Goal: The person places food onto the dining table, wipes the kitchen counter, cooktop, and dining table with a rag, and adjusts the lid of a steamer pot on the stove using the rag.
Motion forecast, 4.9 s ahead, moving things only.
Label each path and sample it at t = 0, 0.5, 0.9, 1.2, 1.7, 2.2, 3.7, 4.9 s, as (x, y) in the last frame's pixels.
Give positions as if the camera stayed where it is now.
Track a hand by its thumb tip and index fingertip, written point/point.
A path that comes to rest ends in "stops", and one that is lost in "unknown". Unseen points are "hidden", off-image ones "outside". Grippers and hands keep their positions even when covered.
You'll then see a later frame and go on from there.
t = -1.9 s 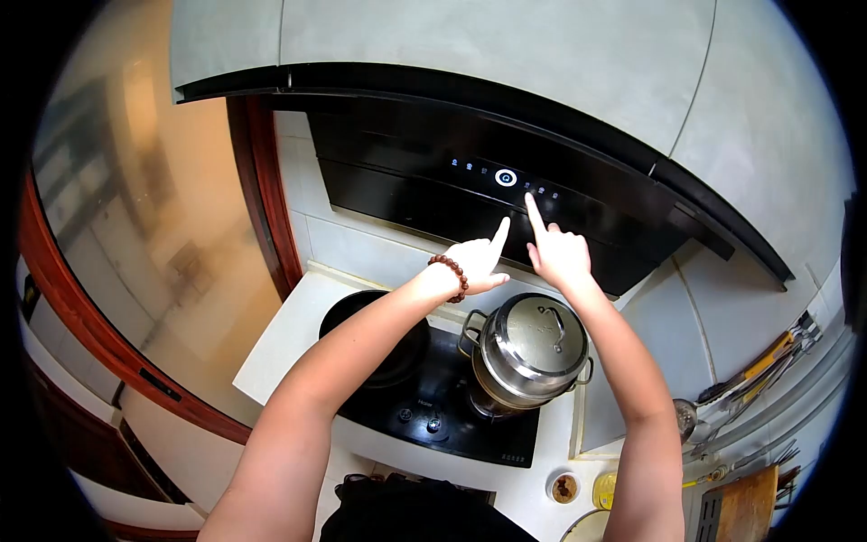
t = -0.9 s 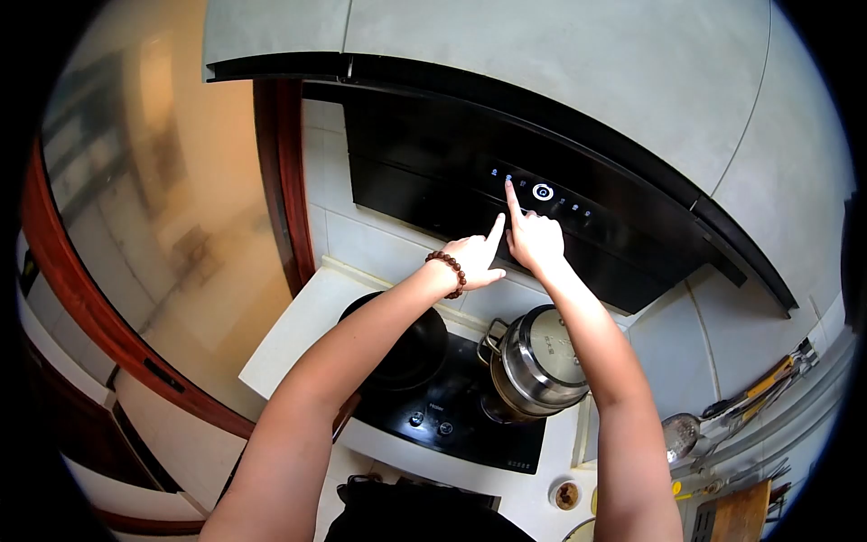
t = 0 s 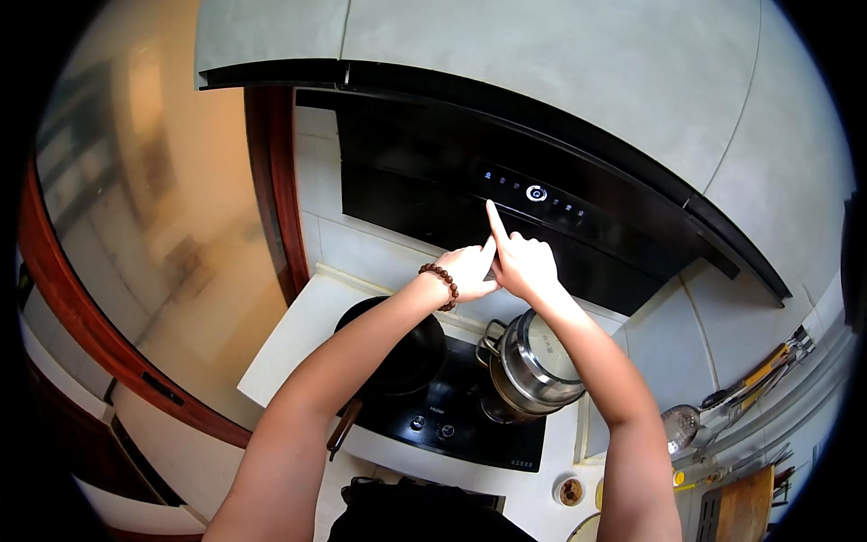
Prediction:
gray rag with pink stripes: hidden hidden outside outside outside outside (444, 452) (461, 424)
left hand: (502, 285)/(488, 240) (505, 383)/(493, 320) (520, 482)/(523, 467) (521, 539)/(516, 536) outside outside (377, 490)/(376, 488) (305, 506)/(304, 506)
right hand: (497, 257)/(495, 202) (513, 380)/(549, 342) (510, 484)/(524, 469) outside/(521, 541) outside outside (421, 465)/(437, 450) (467, 418)/(466, 415)

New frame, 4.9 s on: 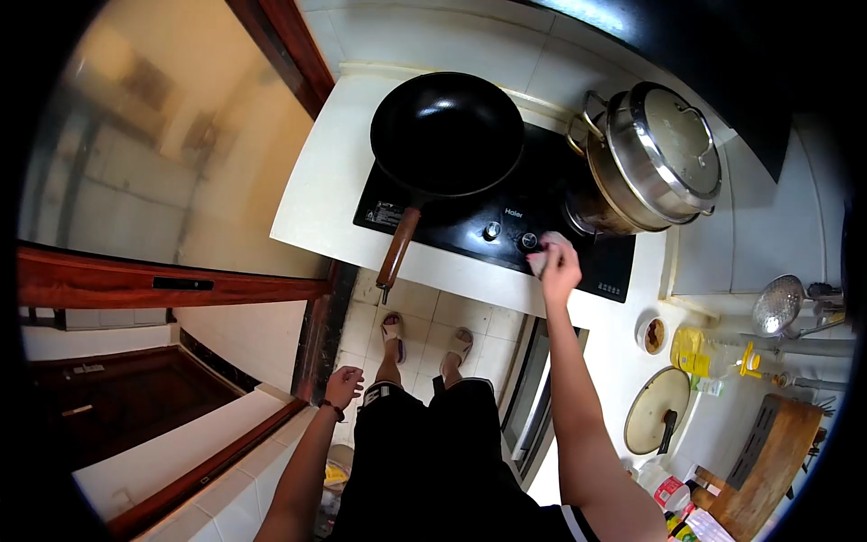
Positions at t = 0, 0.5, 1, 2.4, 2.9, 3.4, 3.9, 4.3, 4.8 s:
gray rag with pink stripes: (547, 252) (540, 252) (534, 270) (292, 173) (291, 209) (385, 324) (487, 527) outside outside
left hand: (360, 371)/(360, 371) (403, 366)/(404, 365) (501, 307)/(492, 287) (294, 176)/(300, 168) (287, 218)/(289, 204) (371, 323)/(379, 309) outside outside outside
right hand: (555, 244)/(553, 239) (544, 250)/(545, 242) (526, 279)/(528, 271) (294, 196)/(299, 171) (294, 225)/(297, 204) (372, 326)/(392, 311) outside outside outside

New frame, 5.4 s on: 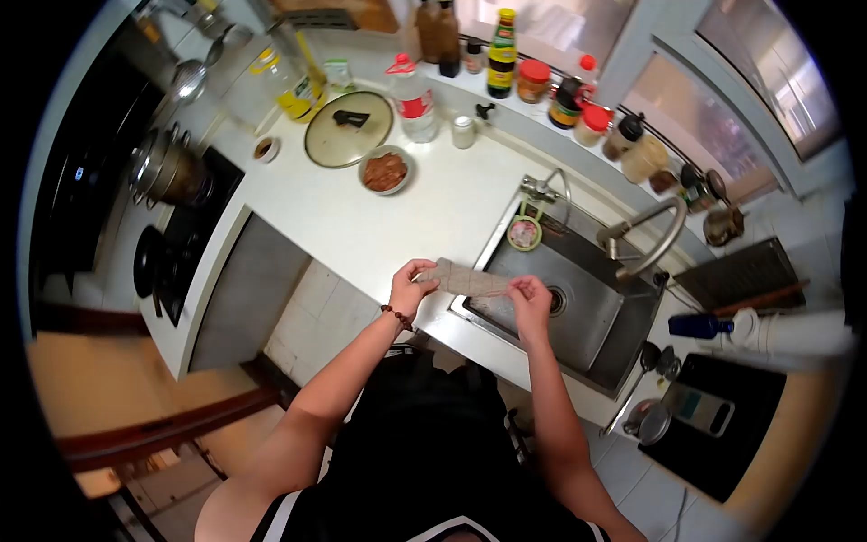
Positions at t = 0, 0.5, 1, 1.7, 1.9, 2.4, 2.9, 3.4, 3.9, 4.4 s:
gray rag with pink stripes: (467, 280) (603, 511) (588, 316) (466, 297) (464, 284) (465, 237) stops
left hand: (436, 284)/(434, 265) (340, 314)/(296, 316) (548, 288)/(564, 251) (433, 283)/(438, 278) (417, 263)/(420, 254) (390, 279)/(393, 282) (382, 426)/(380, 428) (356, 464)/(372, 458) (349, 483)/(360, 475) (290, 487)/(303, 486)
right hand: (509, 289)/(510, 285) (658, 391)/(669, 376) (692, 356)/(697, 359) (462, 292)/(474, 280) (439, 278)/(443, 273) (455, 302)/(462, 292) (426, 373)/(425, 365) (418, 406)/(420, 396) (308, 429)/(310, 413) (223, 449)/(227, 445)

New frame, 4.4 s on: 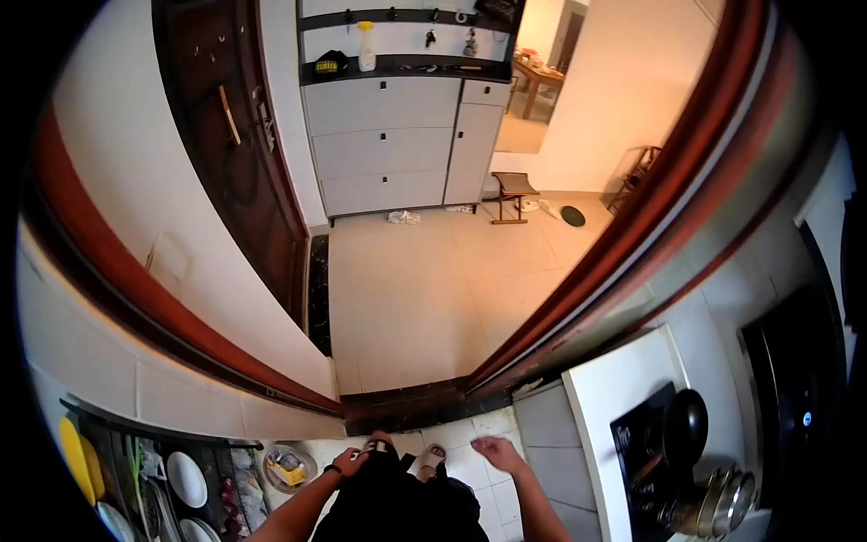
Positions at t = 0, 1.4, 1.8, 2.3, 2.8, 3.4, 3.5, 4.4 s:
left hand: (367, 454)/(358, 452) (409, 190)/(400, 195) (533, 144)/(531, 150) (526, 201)/(529, 219) (472, 381)/(478, 407) outside outside outside
right hand: (473, 447)/(473, 444) (625, 35)/(642, 28) (623, 78)/(642, 69) (534, 114)/(539, 125) (385, 390)/(389, 399) outside outside outside

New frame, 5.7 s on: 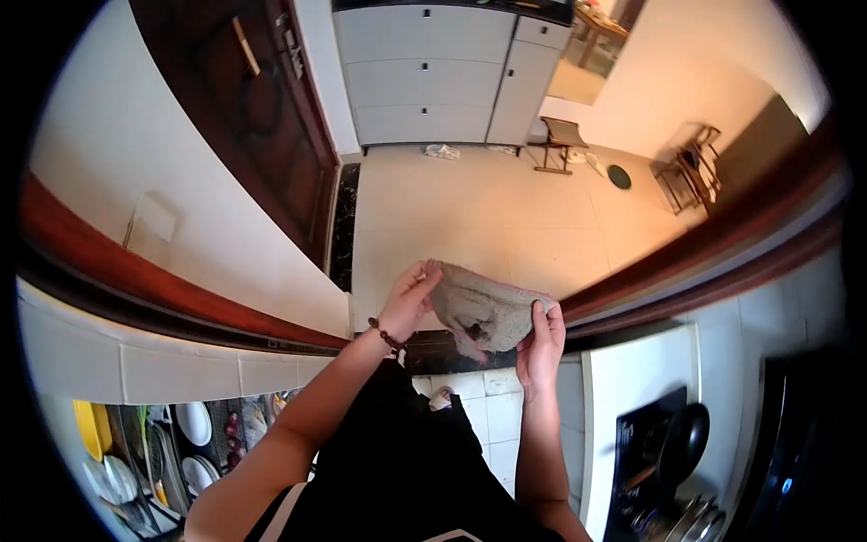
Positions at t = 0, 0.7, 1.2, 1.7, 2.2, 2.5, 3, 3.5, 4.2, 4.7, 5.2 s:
gray rag with pink stripes: (485, 312) (487, 114) (574, 95) (645, 114) (701, 154) (727, 171) (753, 214) (771, 258) (774, 291) stops
left hand: (437, 274)/(445, 267) (449, 67)/(457, 60) (579, 52)/(575, 51) (657, 86)/(656, 90) (712, 137)/(711, 140) (737, 159)/(736, 161) (763, 206)/(761, 207) (778, 249)/(777, 252) (781, 268)/(780, 270) (783, 282)/(784, 284) (787, 300)/(787, 305)
right hand: (541, 304)/(534, 295) (493, 75)/(522, 72) (600, 80)/(601, 84) (661, 96)/(660, 101) (716, 139)/(717, 145) (742, 164)/(742, 168) (764, 207)/(765, 211) (781, 255)/(781, 258) (778, 283)/(781, 287) (778, 283)/(781, 289) (787, 308)/(785, 313)

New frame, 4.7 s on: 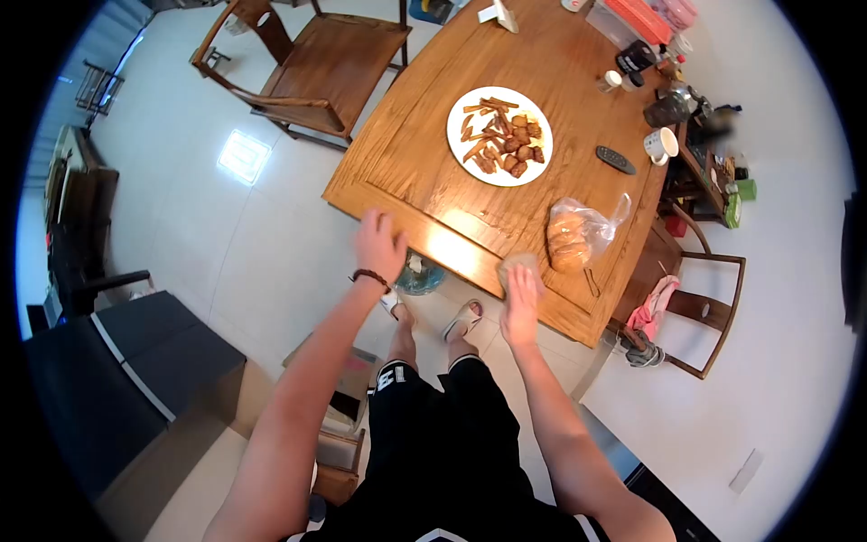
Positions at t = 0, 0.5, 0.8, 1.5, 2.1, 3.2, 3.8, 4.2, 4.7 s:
clear plastic bag of bread: (576, 234) (570, 222) (569, 235) (609, 79) (633, 72) (633, 72) (633, 72) (633, 72) hidden
metal peeler: (591, 280) (591, 280) (591, 280) (591, 280) (575, 276) (625, 422) (620, 515) (641, 511) (671, 503)
left hand: (402, 233)/(392, 214) (575, 240)/(575, 215) (601, 230)/(605, 217) (625, 70)/(621, 68) (610, 242)/(614, 229) (675, 458)/(676, 453) (651, 540)/(651, 538) (664, 528)/(663, 527) (690, 516)/(688, 515)
right hand: (505, 300)/(509, 271) (616, 238)/(626, 230) (610, 222)/(612, 224) (632, 74)/(629, 72) (625, 266)/(632, 253) (660, 468)/(660, 463) outside (655, 533)/(655, 531) (676, 523)/(676, 521)

